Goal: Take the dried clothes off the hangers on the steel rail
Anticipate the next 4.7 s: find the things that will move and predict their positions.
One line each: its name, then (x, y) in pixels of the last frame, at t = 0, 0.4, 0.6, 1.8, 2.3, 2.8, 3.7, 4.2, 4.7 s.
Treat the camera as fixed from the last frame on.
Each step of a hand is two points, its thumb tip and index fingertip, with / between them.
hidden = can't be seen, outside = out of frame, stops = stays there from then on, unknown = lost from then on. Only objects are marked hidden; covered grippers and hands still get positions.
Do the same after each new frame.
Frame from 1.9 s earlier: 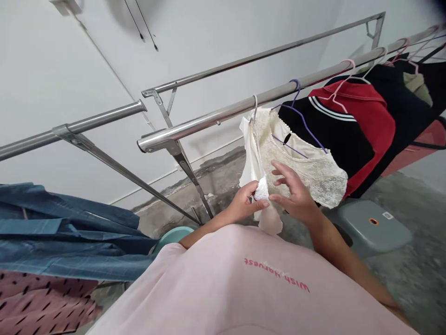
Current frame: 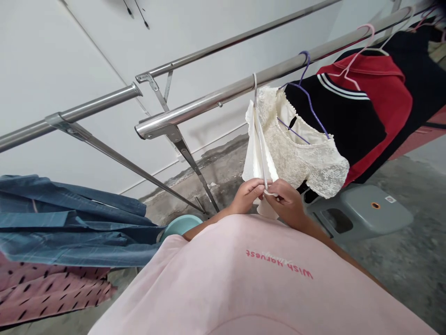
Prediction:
white garment: (256, 166) (259, 177) (263, 200) (309, 211) (312, 213) (297, 213) hidden hidden hidden
cream lace top: (298, 156) (298, 156) (298, 156) (312, 163) (311, 171) (293, 174) (276, 164) (282, 173) (301, 176)
white hanger: (259, 138) (248, 137) stops
purple hanger: (305, 100) (305, 100) (305, 100) (305, 100) (299, 103) (291, 115) (283, 124) (283, 124) (276, 129)
left hand: (265, 187)/(271, 190) (270, 191)/(273, 189) (269, 192)/(275, 194) (300, 157)/(294, 149) (318, 154)/(300, 155) (290, 164)/(277, 170) (285, 187)/(284, 187) (287, 173)/(291, 163) (281, 173)/(281, 166)
right hand: (266, 192)/(269, 198) (267, 203)/(262, 208) (269, 200)/(266, 205) (317, 195)/(314, 198) (319, 193)/(316, 196) (300, 193)/(301, 197) (282, 201)/(282, 187) (283, 197)/(280, 198) (322, 189)/(312, 184)

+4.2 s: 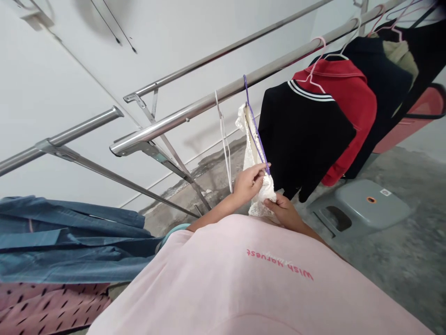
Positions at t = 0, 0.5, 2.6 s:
cream lace top: (258, 177) (276, 178) (316, 197)
purple hanger: (256, 130) (248, 136) (248, 124)
left hand: (265, 176)/(268, 166) (258, 176)/(258, 169) (230, 152)/(217, 143)
right hand: (263, 200)/(263, 201) (298, 189)/(292, 184) (315, 202)/(315, 208)

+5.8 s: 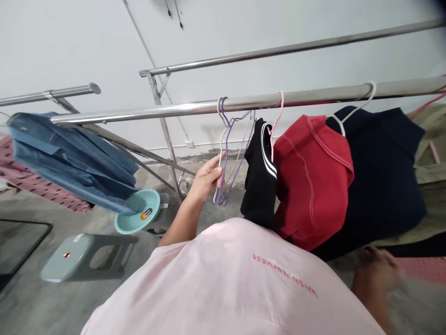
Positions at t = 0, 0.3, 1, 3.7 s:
black top with striped collar: (261, 177) (261, 177) (265, 181) (299, 215)
light pink hanger: (274, 130) (274, 130) (275, 132) (246, 161)
left hand: (223, 168)/(226, 153) (211, 170)/(218, 167) (249, 220)/(253, 213) (303, 208)/(303, 217)

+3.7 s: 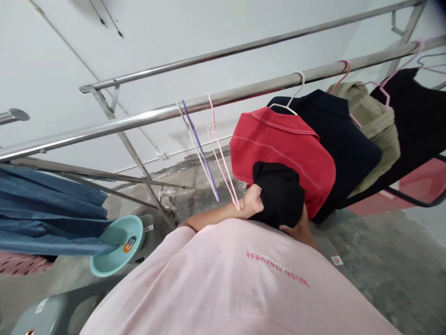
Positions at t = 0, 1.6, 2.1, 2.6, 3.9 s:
red shirt: (286, 149) (286, 149) (286, 149) (286, 149) (273, 162)
light pink hanger: (222, 158) (205, 153) (207, 154) (208, 155) (225, 151)
left hand: (279, 187)/(282, 194) (240, 199)/(242, 201) unknown

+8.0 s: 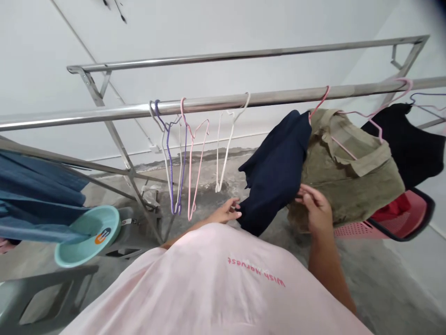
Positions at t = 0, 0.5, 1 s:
white hanger: (229, 144) (239, 161) (233, 149)
left hand: (243, 215)/(241, 200) (237, 219)/(243, 206) (241, 223)/(246, 213)
right hand: (300, 194)/(298, 186) (301, 162)/(302, 153) (298, 175)/(297, 166)

